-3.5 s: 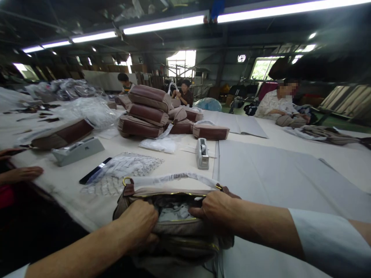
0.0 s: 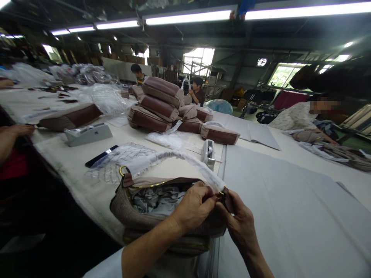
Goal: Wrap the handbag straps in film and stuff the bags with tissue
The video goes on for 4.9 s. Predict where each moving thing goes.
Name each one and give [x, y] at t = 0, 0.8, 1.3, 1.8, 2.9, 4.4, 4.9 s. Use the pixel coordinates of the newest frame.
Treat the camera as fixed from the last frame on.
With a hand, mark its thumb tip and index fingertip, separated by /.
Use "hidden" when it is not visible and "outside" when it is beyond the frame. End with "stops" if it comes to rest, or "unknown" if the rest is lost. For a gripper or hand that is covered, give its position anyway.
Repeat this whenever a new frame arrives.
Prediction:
taupe handbag with brown trim: [167, 215] [160, 212] [174, 206] [191, 205] [190, 162] [182, 139] [182, 139]
coiled dark leather strap: hidden hidden hidden hidden hidden outside [323, 270]
left hand: [218, 198]/[219, 203] [182, 199]/[184, 202] unknown
right hand: [216, 202]/[220, 190] [216, 207]/[214, 205] [229, 211]/[229, 216] [232, 240]/[221, 222] [252, 169]/[248, 157] outside unknown

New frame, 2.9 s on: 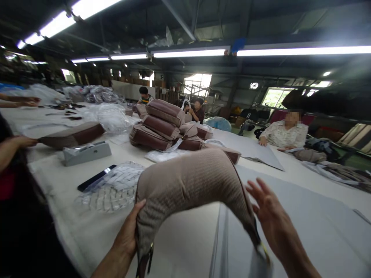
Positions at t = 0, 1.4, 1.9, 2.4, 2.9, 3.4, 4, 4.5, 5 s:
taupe handbag with brown trim: [191, 185] [183, 159] stops
taupe handbag with brown trim: hidden hidden outside [184, 263] outside outside outside [159, 277] outside
coiled dark leather strap: hidden hidden outside [187, 253] [196, 227] [183, 209] stops
white tissue paper sheet: [307, 224] [307, 224] [307, 224] [307, 224] [307, 224] [307, 224] outside outside outside
right hand: [262, 203]/[255, 186] outside unknown

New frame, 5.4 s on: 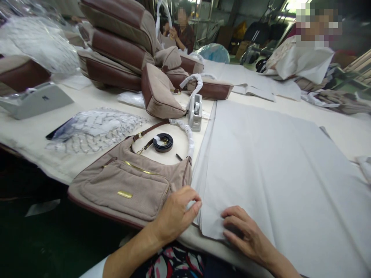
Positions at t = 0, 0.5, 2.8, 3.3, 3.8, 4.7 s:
white tissue paper sheet: [272, 178] [284, 180] [260, 181] [248, 165] [221, 163] [171, 161]
left hand: [199, 203]/[200, 208] [204, 227]/[210, 224] unknown
right hand: [226, 231]/[223, 230] [233, 204]/[229, 203] [287, 187]/[284, 182] [263, 172]/[240, 163] [223, 195]/[223, 191] [231, 197]/[210, 184]

